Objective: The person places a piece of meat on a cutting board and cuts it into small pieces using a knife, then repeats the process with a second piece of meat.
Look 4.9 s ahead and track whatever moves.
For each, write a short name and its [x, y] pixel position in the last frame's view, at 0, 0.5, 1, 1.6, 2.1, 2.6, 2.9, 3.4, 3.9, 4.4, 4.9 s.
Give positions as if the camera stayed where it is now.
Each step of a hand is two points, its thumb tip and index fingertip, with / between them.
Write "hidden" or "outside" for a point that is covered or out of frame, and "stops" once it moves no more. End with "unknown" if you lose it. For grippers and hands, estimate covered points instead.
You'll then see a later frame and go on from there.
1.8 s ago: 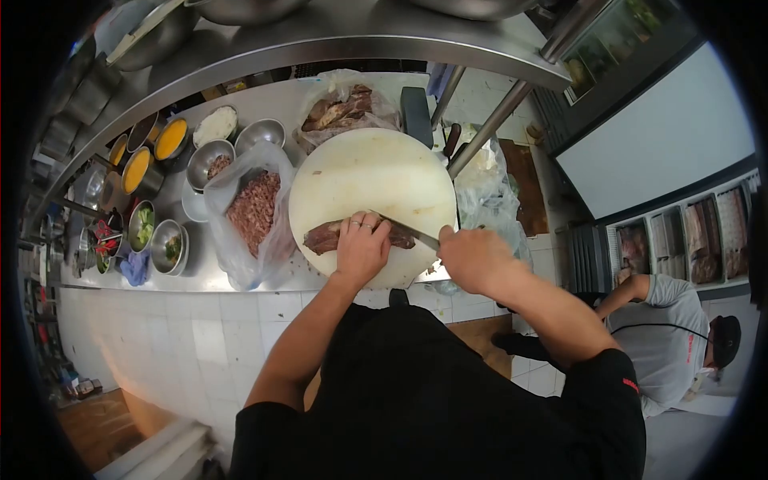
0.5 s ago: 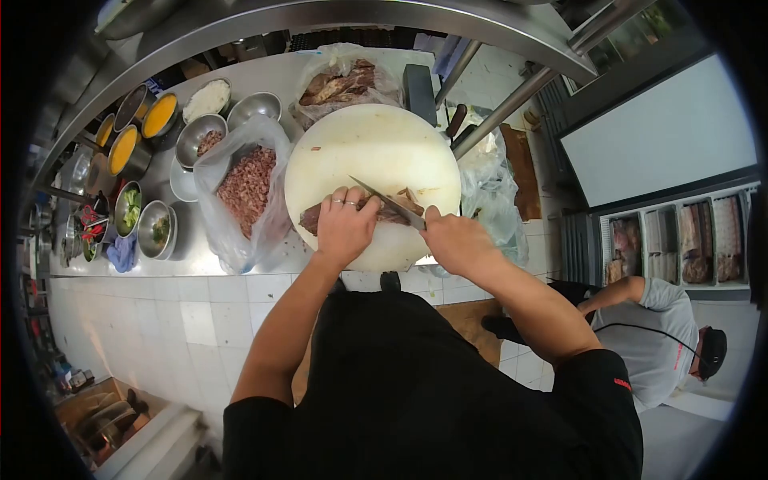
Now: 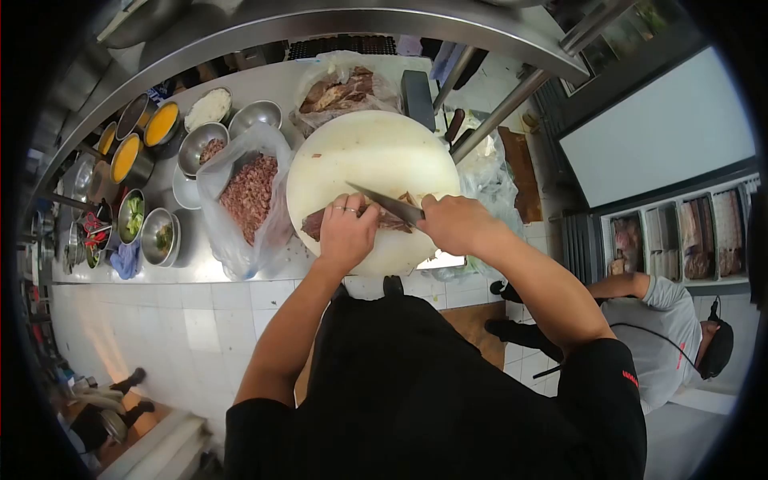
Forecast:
large kitchen knife with dark handle: [403, 211] [390, 214] [395, 224] [385, 214] [369, 209] [374, 220] [370, 216] [353, 212] [406, 214] [433, 207] [413, 209]
slab of brown meat: [346, 220] [342, 219] [338, 219] [336, 218] [335, 220] [329, 222] [329, 222] [326, 223] [318, 186] [315, 196] [315, 196]
pile of cut meat pieces: [407, 202] [407, 202] [407, 202] [407, 202] [407, 202] [407, 202] [407, 202] [407, 202] [381, 225] [396, 220] [389, 224]
left hand: [371, 216]/[374, 206] [369, 212]/[370, 203] [354, 219]/[360, 205] [355, 216]/[355, 203] [353, 216]/[352, 205] [344, 220]/[347, 205] [342, 219]/[344, 206] [341, 217]/[339, 204] [338, 188]/[328, 171] [397, 218]/[389, 201] [379, 220]/[365, 214]
right hand: [424, 222]/[439, 214] [408, 228]/[425, 220] [415, 237]/[423, 224] [404, 228]/[417, 221] [384, 220]/[395, 210] [392, 235]/[404, 223] [387, 228]/[400, 217] [370, 225]/[382, 210] [424, 216]/[427, 236] [457, 211]/[456, 232] [436, 211]/[436, 233]

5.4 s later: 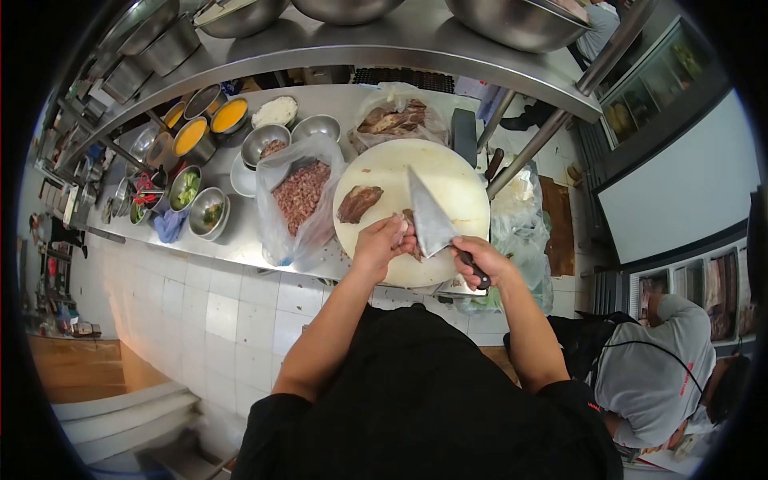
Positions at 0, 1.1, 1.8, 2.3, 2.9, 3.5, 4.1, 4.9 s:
large kitchen knife with dark handle: [437, 227] [477, 253] [453, 220] [452, 235] [441, 219] [438, 227] [446, 225] [440, 228]
pile of cut meat pieces: [407, 234] [433, 235] [433, 235] [430, 235] stops
left hand: [396, 213]/[403, 215] [449, 238]/[437, 209] [440, 232]/[437, 223] [435, 233]/[433, 225] [429, 227]/[425, 221] [422, 226]/[418, 214] [422, 227]/[418, 219] [413, 229]/[410, 219]
right hand: [456, 234]/[454, 251] [488, 261]/[496, 267] [470, 232]/[478, 226] [460, 245]/[475, 240] [455, 230]/[468, 227] [459, 245]/[469, 237] [469, 239]/[475, 232] [458, 242]/[468, 237]

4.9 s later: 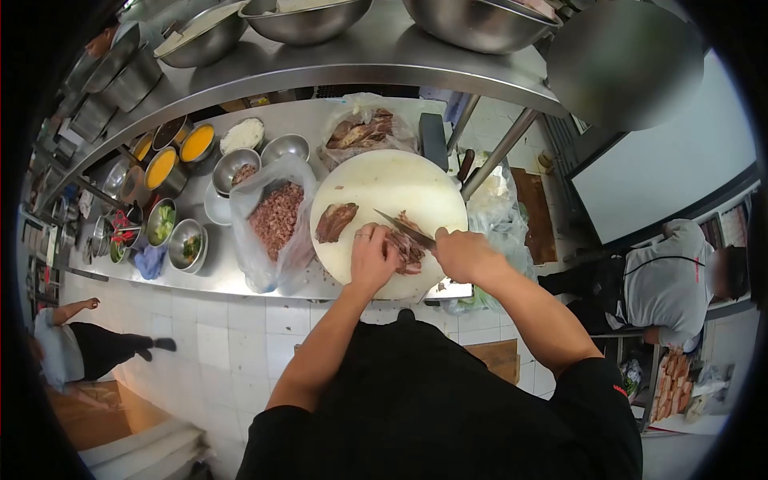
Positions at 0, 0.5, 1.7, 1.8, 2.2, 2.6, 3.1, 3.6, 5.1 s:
large kitchen knife with dark handle: [419, 238] [419, 246] [415, 254] [411, 247] [409, 249] [406, 251] [400, 252] [395, 252] [409, 260]
left hand: [392, 241]/[388, 232] [390, 242]/[386, 235] [388, 251]/[386, 245] [389, 252]/[386, 247] [386, 251]/[384, 246] [384, 254]/[384, 249] [384, 256]/[384, 251] [381, 256]/[381, 250] [379, 259]/[379, 254]
right hand: [438, 250]/[448, 243] [444, 256]/[445, 249] [443, 265]/[446, 261] [441, 258]/[442, 253] [440, 261]/[440, 253] [442, 268]/[441, 260] [432, 266]/[430, 257] [424, 261]/[426, 257] [446, 274]/[441, 264]

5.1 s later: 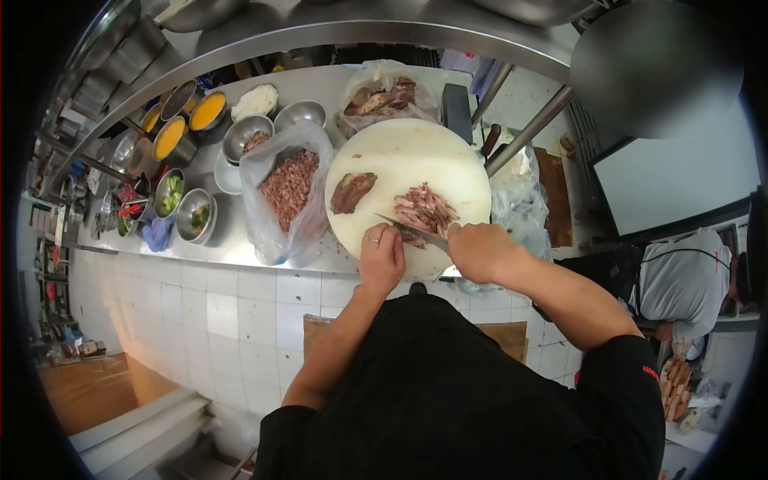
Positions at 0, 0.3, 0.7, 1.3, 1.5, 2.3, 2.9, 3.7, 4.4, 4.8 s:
large kitchen knife with dark handle: [430, 238] [432, 238] [431, 240] [428, 233] [460, 204] [511, 231] [500, 243] [480, 215] [483, 213] [475, 223]
pile of cut meat pieces: [424, 212] [424, 212] [424, 212] [424, 212] [423, 214] [428, 211] [436, 214] [438, 217] [441, 225] [448, 224]
left hand: [397, 234]/[397, 228] [396, 234]/[397, 228] [396, 233]/[397, 229] [396, 236]/[396, 231] [417, 241]/[398, 209] [459, 252]/[468, 240] [453, 241]/[459, 204] [449, 222]/[445, 197] [447, 215]/[445, 195] [451, 218]/[451, 207]
right hand: [468, 255]/[464, 243] [467, 249]/[466, 238] [471, 253]/[469, 242] [448, 240]/[462, 241] [481, 216]/[491, 211] [521, 255]/[526, 251] [510, 271]/[515, 265] [490, 242]/[498, 233] [498, 239]/[505, 231] [498, 248]/[498, 237]

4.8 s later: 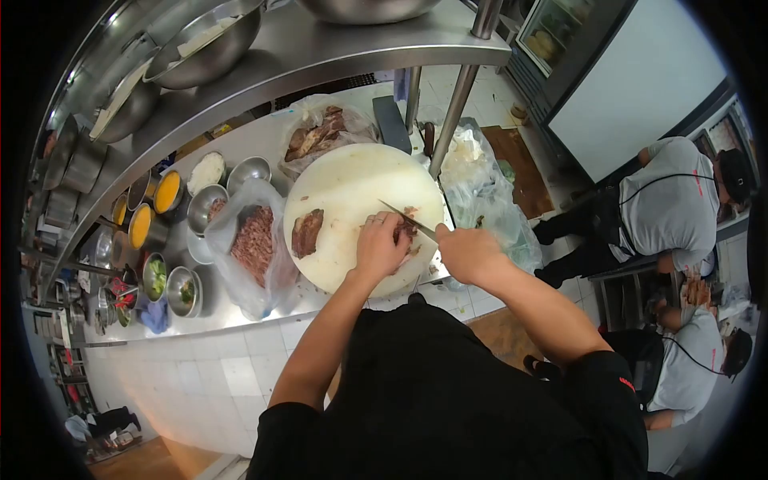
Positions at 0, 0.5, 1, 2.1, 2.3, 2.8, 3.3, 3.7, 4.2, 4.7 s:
large kitchen knife with dark handle: [424, 228] [413, 218] [411, 230] [399, 225] [411, 239] [406, 222] [403, 243] [405, 246] [404, 251] [397, 255]
left hand: [402, 230]/[400, 219] [401, 225]/[399, 220] [401, 231]/[398, 226] [389, 233]/[388, 230] [385, 234]/[384, 231] [404, 248]/[373, 217] [387, 243]/[381, 236] [376, 241]/[373, 236] [373, 244]/[371, 240] [371, 249]/[369, 244]
right hand: [452, 245]/[451, 233] [445, 235]/[442, 222] [440, 243]/[438, 234] [428, 242]/[427, 235] [438, 254]/[436, 246] [423, 233]/[427, 220] [436, 265]/[430, 253] [433, 251]/[431, 242] [432, 260]/[429, 252] [428, 265]/[423, 255]

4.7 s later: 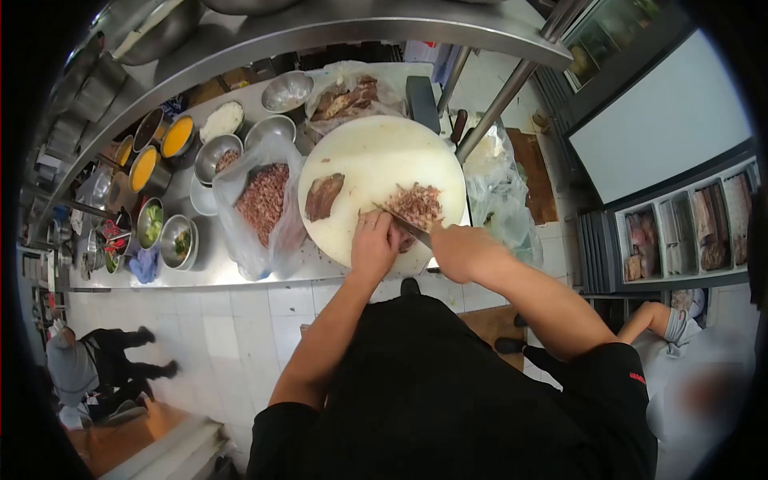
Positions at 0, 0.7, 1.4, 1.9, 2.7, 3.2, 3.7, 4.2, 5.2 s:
large kitchen knife with dark handle: [419, 234] [404, 220] [398, 234] [393, 233] [384, 239] [384, 238] [384, 252] [382, 251] [440, 200]
left hand: [390, 224]/[389, 218] [384, 226]/[382, 221] [382, 233]/[381, 228] [384, 239]/[381, 233] [375, 247]/[374, 242] [374, 250]/[370, 246] [367, 256]/[363, 252] [359, 262]/[359, 259] [437, 238]/[383, 185]
right hand: [449, 249]/[444, 239] [437, 238]/[436, 231] [430, 247]/[429, 239] [425, 246]/[423, 237] [416, 249]/[419, 240] [413, 242]/[413, 234] [415, 251]/[415, 247] [411, 255]/[405, 249] [465, 209]/[463, 204]

